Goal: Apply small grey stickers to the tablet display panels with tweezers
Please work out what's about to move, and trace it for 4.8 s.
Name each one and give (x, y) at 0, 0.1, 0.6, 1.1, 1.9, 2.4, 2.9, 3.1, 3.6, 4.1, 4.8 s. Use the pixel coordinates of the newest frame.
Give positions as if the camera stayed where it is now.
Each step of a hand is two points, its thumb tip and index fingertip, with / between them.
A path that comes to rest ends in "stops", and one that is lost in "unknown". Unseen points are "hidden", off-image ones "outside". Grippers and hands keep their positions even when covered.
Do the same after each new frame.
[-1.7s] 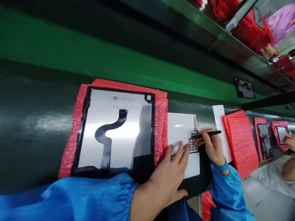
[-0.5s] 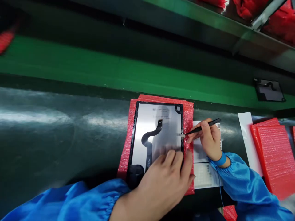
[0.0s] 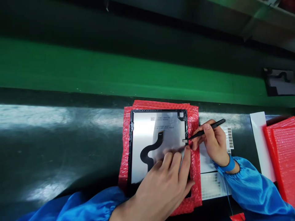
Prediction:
black tweezers: (207, 129) (207, 129) (207, 129) (209, 127) (250, 172) (242, 183) (240, 182) (257, 185) (154, 134) (155, 127) (155, 124)
left hand: (187, 177)/(186, 149) (187, 178)/(186, 149) (187, 175)/(186, 145) (189, 177)/(187, 143) outside/(220, 203) outside/(215, 194) (208, 217)/(215, 193) outside/(218, 203) (169, 199)/(166, 157) (161, 185)/(167, 158) (160, 210)/(159, 164)
right hand: (205, 123)/(201, 131) (204, 123)/(201, 131) (203, 124)/(199, 131) (209, 122)/(203, 127) (243, 170)/(237, 167) (235, 181)/(230, 179) (237, 180)/(231, 180) (253, 180)/(247, 182) (139, 134)/(147, 135) (141, 125)/(147, 130) (141, 122)/(148, 126)

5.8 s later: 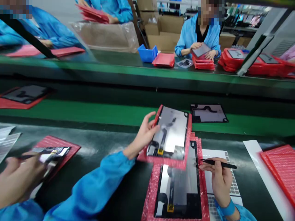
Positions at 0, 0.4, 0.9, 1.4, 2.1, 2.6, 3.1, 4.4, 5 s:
black tweezers: (219, 164) (220, 163) (220, 160) (239, 160) outside (293, 212) hidden (243, 176) (243, 176)
tablet display panel with flex cable: (169, 133) (160, 109) (132, 114) (132, 114) (132, 114) (132, 114) (132, 114) (132, 114) hidden
tablet display panel with flex cable: (209, 113) (209, 113) (203, 114) (194, 136) (211, 164) (183, 161) (156, 163) (176, 163) (176, 163)
red bubble wrap sleeve: (167, 139) (159, 113) (131, 116) (131, 116) (131, 116) (131, 116) (131, 116) (131, 116) hidden
red bubble wrap sleeve: (282, 171) (282, 171) (282, 171) (282, 171) outside (271, 204) (169, 200) (175, 167) (175, 167)
left hand: (161, 125)/(155, 114) (158, 100)/(154, 96) (187, 103)/(185, 103) (171, 128)/(168, 109) (188, 182)/(182, 154) (159, 178)/(163, 150) (134, 202)/(139, 163) outside/(226, 185) outside/(226, 186)
right hand: (217, 160)/(213, 160) (217, 160)/(214, 160) (218, 158)/(213, 158) (238, 156)/(233, 154) (283, 181)/(293, 179) (269, 198)/(277, 211) (183, 166)/(182, 167) (239, 175)/(236, 174) (238, 173)/(236, 173)

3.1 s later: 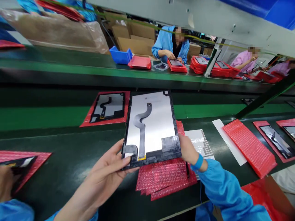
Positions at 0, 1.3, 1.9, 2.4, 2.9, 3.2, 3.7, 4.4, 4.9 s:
black tweezers: hidden (213, 142) (212, 141) (212, 140) (208, 135) (189, 129) (186, 130) (188, 128) (217, 156)
tablet display panel with flex cable: (150, 128) (164, 143) stops
red bubble wrap sleeve: (162, 167) (163, 146) stops
small grey sticker: hidden hidden hidden hidden (201, 143) (180, 141) (179, 144) hidden hidden
left hand: (137, 157)/(134, 139) (208, 174)/(203, 152) (207, 175)/(203, 152) (206, 175)/(204, 152) (209, 182)/(202, 162) (182, 158)/(180, 145) (181, 158)/(179, 143) (181, 156)/(178, 140) (190, 164)/(186, 148)
right hand: (170, 142)/(169, 143) (210, 141)/(209, 142) (209, 140)/(209, 142) (208, 140)/(208, 142) (206, 133)/(206, 137) (187, 127)/(187, 132) (184, 128)/(184, 133) (187, 125)/(187, 130) (213, 155)/(212, 158)

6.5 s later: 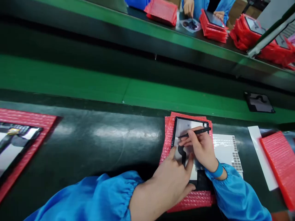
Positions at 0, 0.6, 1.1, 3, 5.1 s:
black tweezers: (195, 133) (192, 129) (192, 129) hidden outside
tablet display panel with flex cable: (190, 152) (190, 152) (190, 152) (240, 150) (41, 59)
tablet display panel with flex cable: (260, 103) (260, 103) (260, 103) (260, 103) (217, 90)
red bubble wrap sleeve: (189, 158) (189, 158) (189, 158) (242, 163) (45, 62)
left hand: (193, 186)/(191, 151) (192, 185)/(189, 156) (188, 163)/(180, 155) (252, 155)/(228, 123) (213, 84)/(208, 84)
right hand: (188, 130)/(188, 133) (185, 127)/(185, 130) (187, 126)/(186, 129) (271, 196)/(241, 170) (294, 170)/outside

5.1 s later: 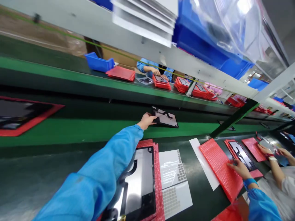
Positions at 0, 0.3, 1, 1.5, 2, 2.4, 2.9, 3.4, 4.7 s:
black tweezers: (235, 163) (238, 158) (225, 155) (166, 181) (195, 183) (191, 175) (188, 167) (188, 167) (163, 150)
tablet display panel with flex cable: (165, 118) (159, 114) (101, 121) (116, 156) (128, 182) (133, 175) stops
red bubble wrap sleeve: (222, 167) (223, 167) (190, 162) (133, 208) (128, 178) stops
left hand: (156, 114)/(155, 114) (142, 113)/(144, 114) (101, 145)/(104, 141) (128, 189)/(133, 177) (144, 204)/(142, 206) unknown
right hand: (227, 163)/(231, 163) (232, 158)/(237, 160) (206, 157)/(213, 157) (155, 183)/(157, 180) (185, 181)/(185, 174) unknown

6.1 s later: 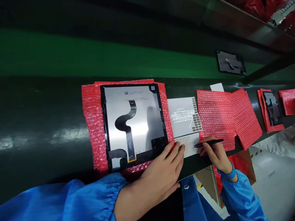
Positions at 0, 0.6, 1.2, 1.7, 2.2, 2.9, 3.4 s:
black tweezers: (209, 143) (210, 140) (207, 138) (191, 117) (121, 89) (123, 90) (129, 83)
left hand: (182, 182)/(184, 154) (180, 182)/(185, 154) (180, 181)/(186, 154) (182, 189)/(181, 164) (153, 156)/(145, 124) (147, 158)/(141, 130) (128, 138)/(119, 133)
right hand: (203, 143)/(200, 144) (205, 140)/(202, 144) (202, 137)/(202, 141) (186, 113)/(186, 120) (105, 84)/(120, 96) (107, 89)/(119, 98) (117, 75)/(129, 89)

